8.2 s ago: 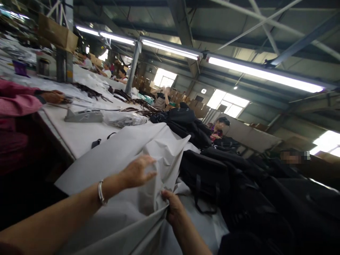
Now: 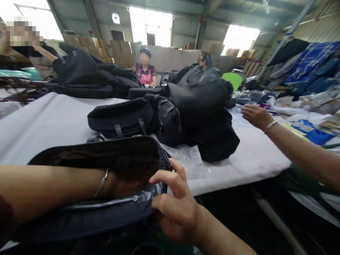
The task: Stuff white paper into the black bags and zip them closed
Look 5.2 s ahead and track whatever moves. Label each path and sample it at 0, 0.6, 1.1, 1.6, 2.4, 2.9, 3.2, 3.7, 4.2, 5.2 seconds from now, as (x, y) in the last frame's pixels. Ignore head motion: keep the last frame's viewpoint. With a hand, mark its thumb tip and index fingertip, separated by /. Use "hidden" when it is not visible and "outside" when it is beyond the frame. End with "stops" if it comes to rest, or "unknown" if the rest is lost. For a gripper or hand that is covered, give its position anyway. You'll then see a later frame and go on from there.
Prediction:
black zippered bag with handles: (98, 191) (111, 181) (105, 177) (109, 179) (124, 179) (133, 180) (130, 182) (135, 180) (130, 182) (119, 179)
right hand: (164, 204)/(156, 215) (169, 196)/(161, 204) (188, 168)/(190, 152) (149, 180)/(144, 175) (184, 168)/(182, 163) (196, 157)/(195, 163) (198, 160)/(195, 165) (198, 159)/(195, 163) (179, 151)/(182, 147) (183, 152)/(186, 151)

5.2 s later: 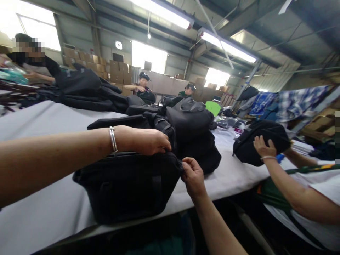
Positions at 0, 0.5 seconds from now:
left hand: (163, 152)/(170, 154) (158, 147)/(154, 153)

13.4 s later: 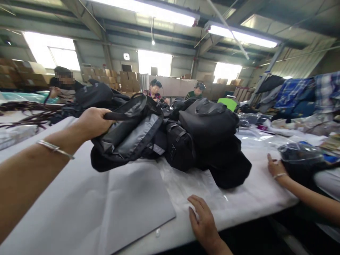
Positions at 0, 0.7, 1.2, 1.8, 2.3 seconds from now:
black zippered bag with handles: (127, 133) (160, 219) (185, 225) (193, 178) (185, 182)
left hand: (119, 121)/(118, 122) (147, 174)/(155, 170) (165, 173)/(172, 162) (141, 184)/(141, 175) (133, 217)/(135, 221)
right hand: (194, 206)/(188, 199) outside unknown

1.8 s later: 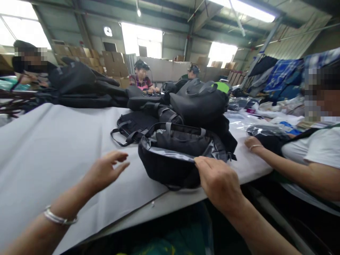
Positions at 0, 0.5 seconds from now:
black zippered bag with handles: (181, 156) (172, 159)
left hand: (130, 166)/(130, 158) (126, 196)/(128, 199)
right hand: (200, 165)/(193, 161) (159, 179)/(155, 171)

